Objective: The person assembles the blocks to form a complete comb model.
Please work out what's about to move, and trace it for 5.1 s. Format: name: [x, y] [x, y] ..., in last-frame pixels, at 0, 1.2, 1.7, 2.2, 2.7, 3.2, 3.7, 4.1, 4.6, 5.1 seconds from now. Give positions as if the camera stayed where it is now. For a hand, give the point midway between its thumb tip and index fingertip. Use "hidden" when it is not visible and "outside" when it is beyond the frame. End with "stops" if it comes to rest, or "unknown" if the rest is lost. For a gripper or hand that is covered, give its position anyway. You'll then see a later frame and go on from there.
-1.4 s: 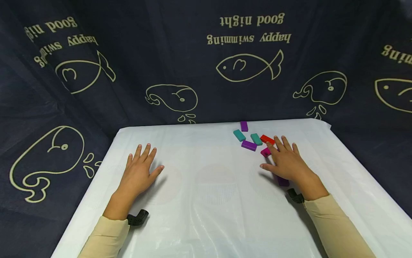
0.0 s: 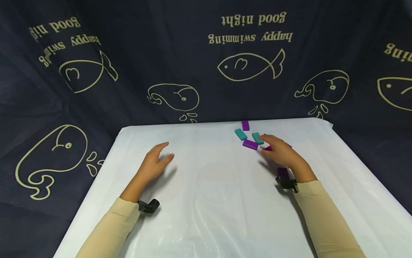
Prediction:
purple rectangular block: [250, 145] [248, 144] [248, 147] [247, 146] [245, 149] [246, 154] stops
teal rectangular block: [241, 134] [241, 134] [241, 134] [241, 134] [241, 134] [241, 134] [241, 134] [243, 135] [239, 136] [221, 138]
left hand: [171, 149] [212, 145] unknown
right hand: [261, 145] [253, 145] [249, 145] [249, 145] [248, 149] [248, 154] stops

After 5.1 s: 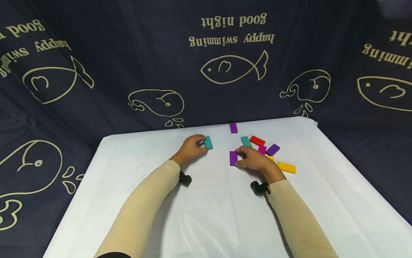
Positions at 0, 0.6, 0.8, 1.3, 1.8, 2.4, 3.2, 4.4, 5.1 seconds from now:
purple rectangular block: [234, 158] [234, 158] [233, 158] [234, 159] [233, 158] [233, 159] [206, 156] [199, 157] [199, 155]
teal rectangular block: [209, 143] [198, 143] stops
left hand: [208, 144] [196, 144] stops
right hand: [237, 159] [236, 159] [236, 159] [237, 159] [236, 159] [236, 160] [208, 156] [202, 158] [202, 155]

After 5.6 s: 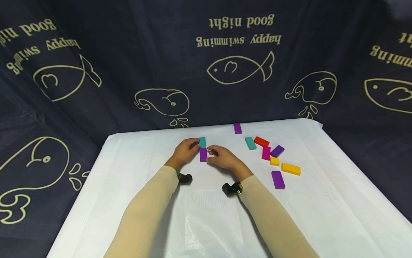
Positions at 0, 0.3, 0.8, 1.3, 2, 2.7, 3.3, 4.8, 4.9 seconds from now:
purple rectangular block: [238, 128] [238, 128] [238, 128] [238, 128] [238, 128] [237, 129] [236, 132] [235, 138] [235, 139]
left hand: [199, 142] [199, 142] [200, 151] stops
right hand: [207, 155] [208, 155] [208, 155] [210, 155] [232, 137] [240, 131] [239, 135] stops

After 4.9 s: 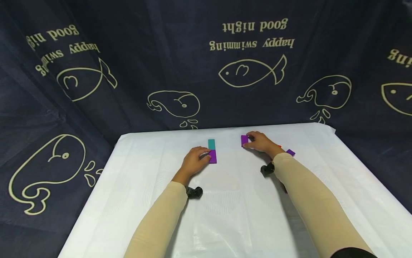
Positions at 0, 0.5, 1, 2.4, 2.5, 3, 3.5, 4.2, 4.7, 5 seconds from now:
purple rectangular block: [245, 141] [245, 142] [242, 140] [219, 161] [219, 164] [216, 172] stops
right hand: [247, 140] [247, 141] [244, 139] [220, 161] [220, 164] [219, 173] [219, 173] [216, 170] [217, 170] [219, 168]

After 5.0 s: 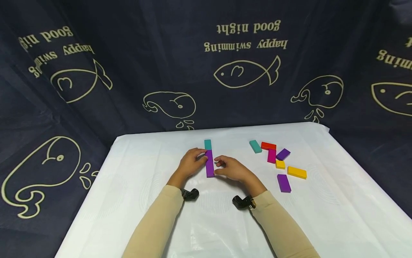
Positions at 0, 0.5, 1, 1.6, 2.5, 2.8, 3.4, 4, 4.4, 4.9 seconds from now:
small yellow square block: [280, 164] [280, 164] [280, 164] [280, 164] [280, 164] [280, 164] [276, 164] [273, 166] [272, 169] [271, 169]
left hand: [207, 155] [208, 166] [208, 170] stops
right hand: [215, 168] [216, 167] [216, 166] [239, 157] [284, 163] [283, 166] [280, 166] [276, 169] [274, 170] [272, 170]

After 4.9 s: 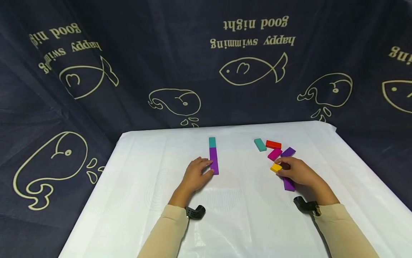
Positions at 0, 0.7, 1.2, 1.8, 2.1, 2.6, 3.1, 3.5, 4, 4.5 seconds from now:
small yellow square block: [276, 168] [275, 168] [266, 167] [242, 168] [231, 171] [222, 178] [220, 180] [217, 179] stops
right hand: [277, 169] [278, 169] [270, 168] [246, 169] [235, 172] [224, 179] [223, 180] [221, 179] stops

